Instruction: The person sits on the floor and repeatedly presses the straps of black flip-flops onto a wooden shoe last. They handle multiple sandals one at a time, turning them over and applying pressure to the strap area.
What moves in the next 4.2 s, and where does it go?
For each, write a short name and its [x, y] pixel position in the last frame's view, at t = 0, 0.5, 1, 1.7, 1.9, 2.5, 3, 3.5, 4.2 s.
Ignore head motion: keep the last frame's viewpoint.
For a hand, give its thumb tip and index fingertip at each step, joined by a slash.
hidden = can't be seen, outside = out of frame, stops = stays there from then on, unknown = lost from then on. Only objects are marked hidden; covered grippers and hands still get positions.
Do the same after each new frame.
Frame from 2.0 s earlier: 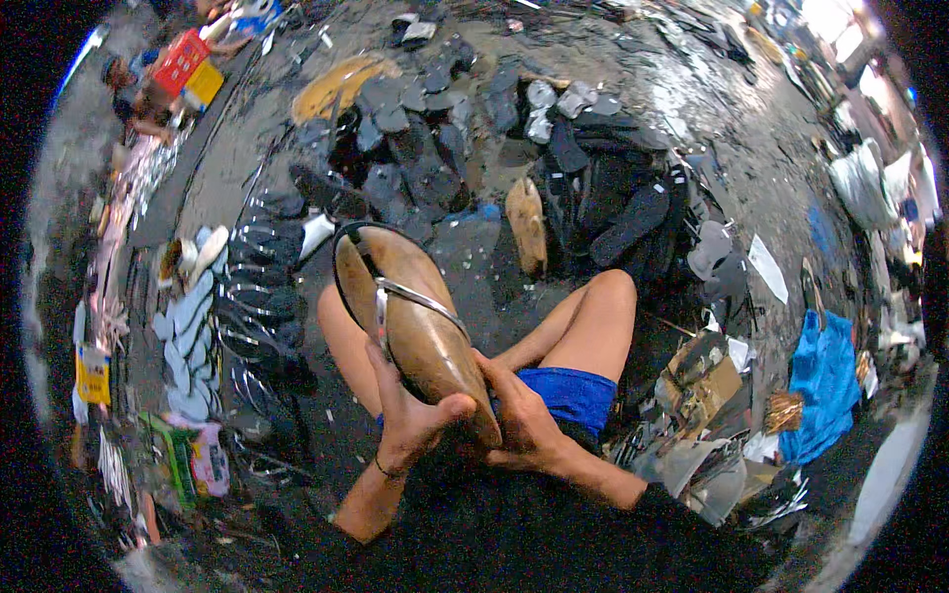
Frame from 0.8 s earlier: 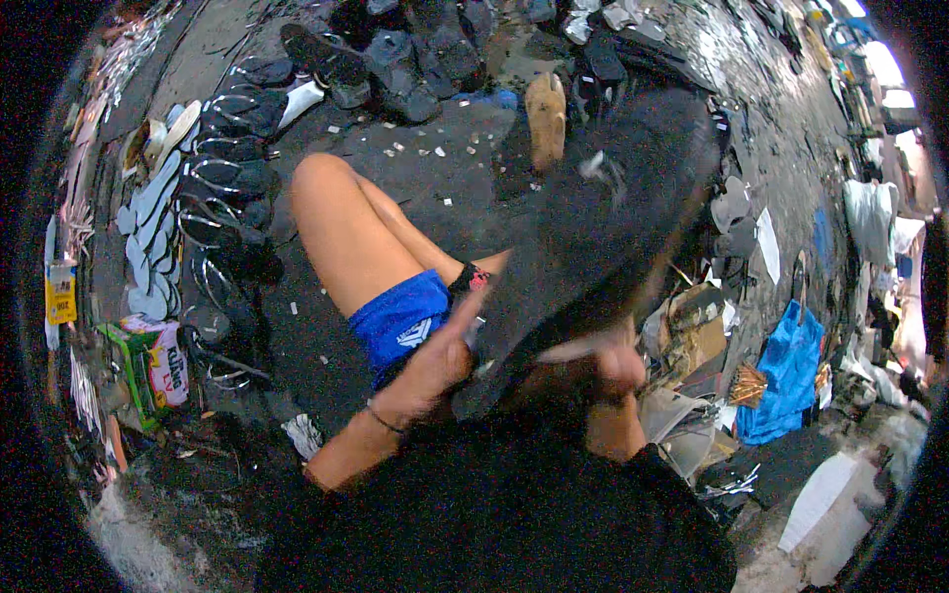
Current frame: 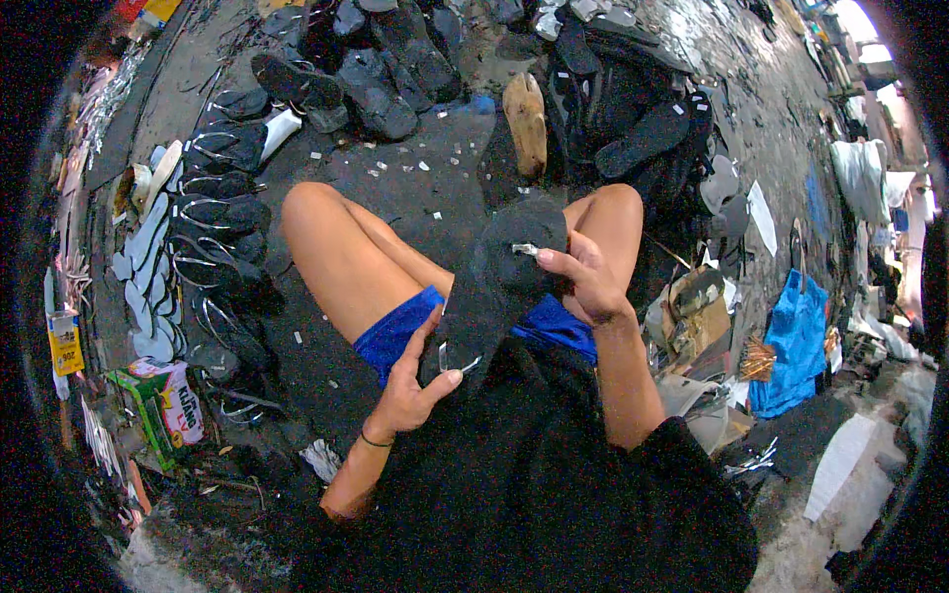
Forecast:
black flip-flop with silver straps: [497, 294] [483, 292] [492, 189] hidden hidden hidden hidden hidden hidden
black flip-flop with silver straps: [377, 93] [377, 93] [377, 93] [377, 93] [363, 78] [405, 221] [457, 293] [488, 399] [411, 277]
wooden shoe last: [512, 269] [530, 241] [549, 210] [454, 158] [465, 166] [465, 166] [465, 166] [465, 166] [506, 203]
left hand: [462, 376]/[437, 312] [458, 363]/[436, 304] [421, 232]/[408, 157] [218, 216]/[234, 213] [303, 261]/[315, 254] [357, 167]/[335, 150] [443, 326]/[440, 275] [471, 432]/[479, 407] [418, 256]/[428, 238]
right hand: [537, 252]/[523, 230] [525, 253]/[518, 226] [529, 271]/[522, 227] [436, 175]/[443, 128] [354, 114]/[368, 84] [454, 251]/[451, 226] [469, 310]/[478, 278] [544, 426]/[503, 400] [534, 234]/[525, 212]

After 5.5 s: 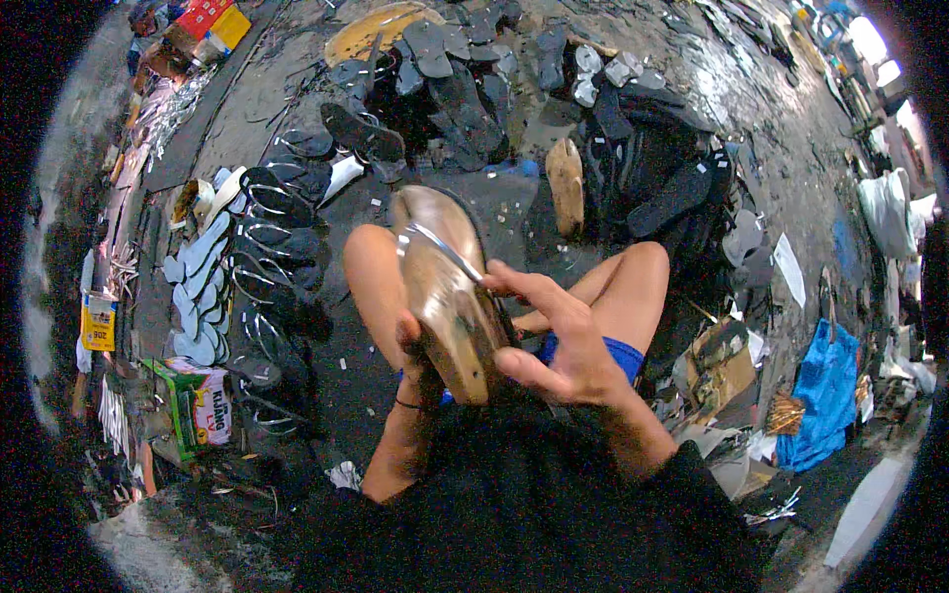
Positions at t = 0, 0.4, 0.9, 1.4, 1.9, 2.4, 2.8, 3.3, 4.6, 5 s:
black flip-flop with silver straps: [467, 289] [457, 300] [479, 333] [428, 272] [560, 352] [572, 348] [545, 290] [513, 321] [277, 412] hidden
black flip-flop with silver straps: [467, 119] [467, 119] [467, 119] [467, 119] [467, 119] [467, 119] [467, 119] [467, 119] [468, 107] [473, 166]
wooden shoe last: [449, 296] [431, 315] [441, 374] [450, 279] [598, 391] [604, 385] [582, 327] hidden [506, 229] [506, 229]
left hand: [378, 298]/[443, 258] [409, 348]/[417, 299] [448, 439]/[421, 347] [532, 361]/[408, 262] [533, 386]/[541, 384] [515, 429]/[506, 454] [502, 383]/[484, 330] [471, 370]/[474, 339] [266, 424]/[253, 426] [469, 221]/[408, 183]
right hand: [484, 361]/[494, 272] [504, 408]/[509, 328] [530, 424]/[511, 440] [497, 415]/[521, 306] [647, 389]/[579, 348] [648, 413]/[593, 367] [552, 361]/[563, 307] [484, 374]/[511, 315] [484, 149]/[506, 135] [490, 259]/[503, 246]

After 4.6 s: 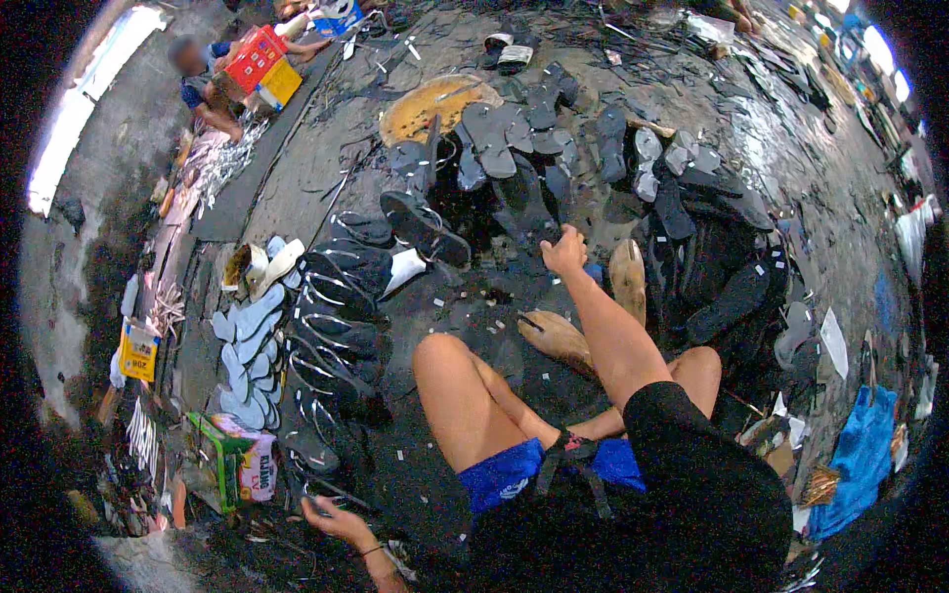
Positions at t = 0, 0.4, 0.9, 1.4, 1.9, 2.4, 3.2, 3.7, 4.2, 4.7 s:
black flip-flop with silver straps: [531, 205] [545, 296] [564, 456] [596, 531] [576, 520] [561, 457] [500, 443] [588, 515] [565, 470] [587, 497]
wooden shoe last: [559, 338] [559, 338] [559, 338] [559, 338] [559, 338] [583, 353] [521, 415] [570, 445] [527, 433] [492, 479]
left hand: [317, 498]/[302, 497] [540, 356]/[479, 313] [550, 439]/[532, 416] [571, 535]/[581, 503] [561, 551]/[566, 533] [565, 445]/[574, 417] [472, 401]/[533, 374] [549, 461]/[570, 405] [487, 424]/[530, 403] [527, 416]/[533, 390]
right hand: [546, 244]/[568, 229] [552, 373]/[566, 359] [569, 443]/[576, 431] [607, 525]/[621, 489] [601, 552]/[574, 529] [595, 380]/[600, 351] [533, 463]/[556, 421] [582, 472]/[605, 417] [546, 515]/[579, 452] [559, 513]/[547, 525]

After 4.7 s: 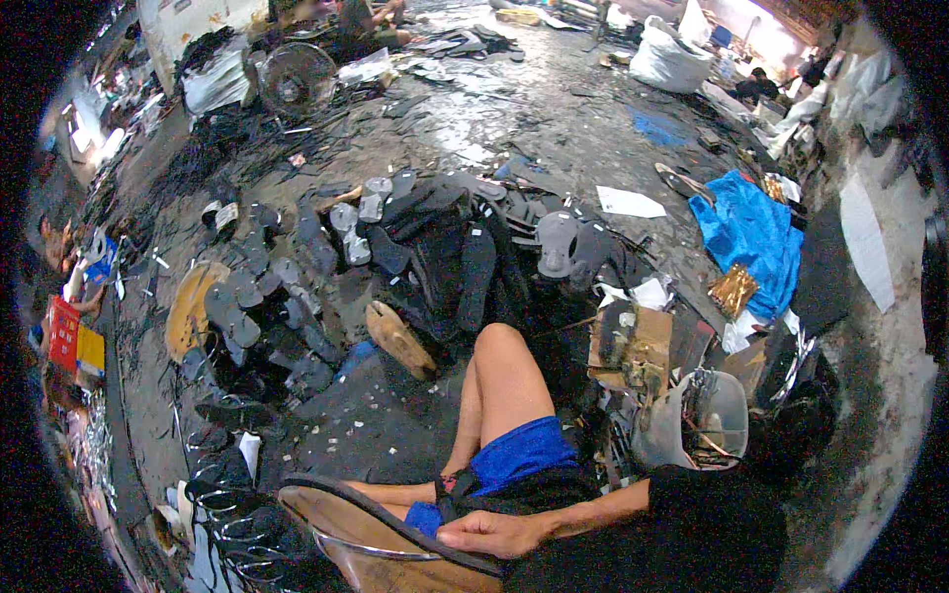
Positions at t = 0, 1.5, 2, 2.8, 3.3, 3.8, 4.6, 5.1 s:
black flip-flop with silver straps: [393, 522] [480, 493] [486, 412] [433, 468] [354, 462] [300, 476] [292, 534] hidden
wooden shoe last: [378, 551] [529, 485] [570, 469] [455, 444] [402, 427] [416, 448] [368, 391] [368, 391]
left hand: [357, 492]/[366, 470] [485, 554]/[501, 567] [457, 534]/[456, 477] [434, 522]/[423, 502] [353, 500]/[338, 468] [260, 477]/[287, 446] [340, 552]/[328, 540] [320, 541]/[326, 529]
right hand: [448, 541]/[462, 554] [574, 536]/[539, 498] [507, 518]/[478, 464] [450, 518]/[433, 477] [425, 476]/[406, 424] [441, 466]/[425, 429] [344, 453]/[321, 430] [369, 442]/[377, 439]

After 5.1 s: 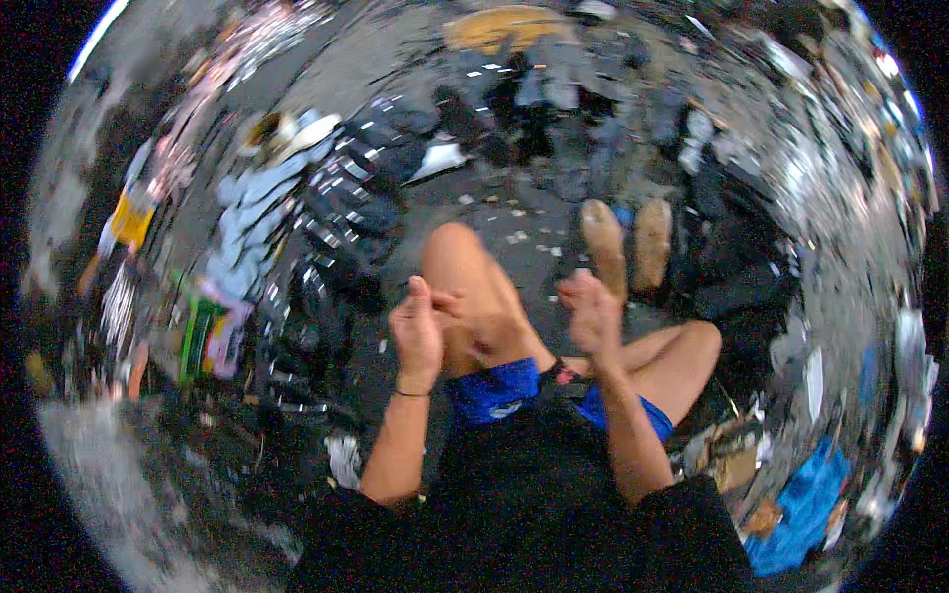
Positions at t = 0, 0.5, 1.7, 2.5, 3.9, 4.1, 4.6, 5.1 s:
black flip-flop with silver straps: [575, 155] [575, 155] [576, 339] [577, 422] [481, 324] [512, 290] [549, 294] [581, 381]
wooden shoe last: [651, 245] [651, 245] [651, 245] [651, 245] [497, 330] [523, 295] [547, 287] [521, 397]
left hand: [426, 289]/[436, 285] [554, 273]/[555, 262] [567, 359]/[564, 328] [550, 425]/[555, 400] [456, 313]/[502, 306] [492, 284]/[526, 280] [551, 299]/[554, 290] [466, 481]/[515, 432]
right hand: [570, 280]/[570, 283] [580, 240]/[577, 229] [583, 355]/[597, 337] [591, 425]/[601, 392] [508, 377]/[538, 331] [533, 357]/[569, 312] [536, 397]/[582, 328] [580, 449]/[542, 457]

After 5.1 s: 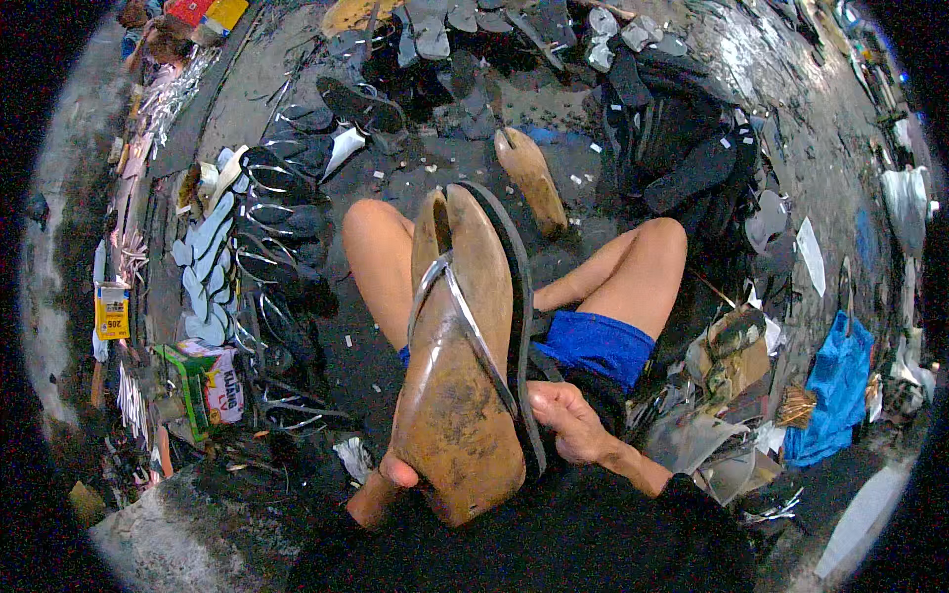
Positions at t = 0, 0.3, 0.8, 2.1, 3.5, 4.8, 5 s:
black flip-flop with silver straps: [497, 326] [503, 314] [456, 258] [531, 267] [422, 267] [257, 307] [265, 293]
wooden shoe last: [457, 356] [458, 333] [491, 256] [596, 285] [500, 209] stops
left hand: [415, 457]/[465, 392] [408, 490]/[454, 377] [550, 380]/[442, 244] [486, 355]/[470, 300] [364, 225]/[433, 197] [245, 319]/[249, 315] [293, 313]/[299, 320]
right hand: [530, 397]/[499, 412] [497, 406]/[486, 398] [518, 424]/[517, 291] [517, 354]/[531, 287] [515, 225]/[522, 194] [489, 218]/[492, 207] [499, 177]/[510, 178]

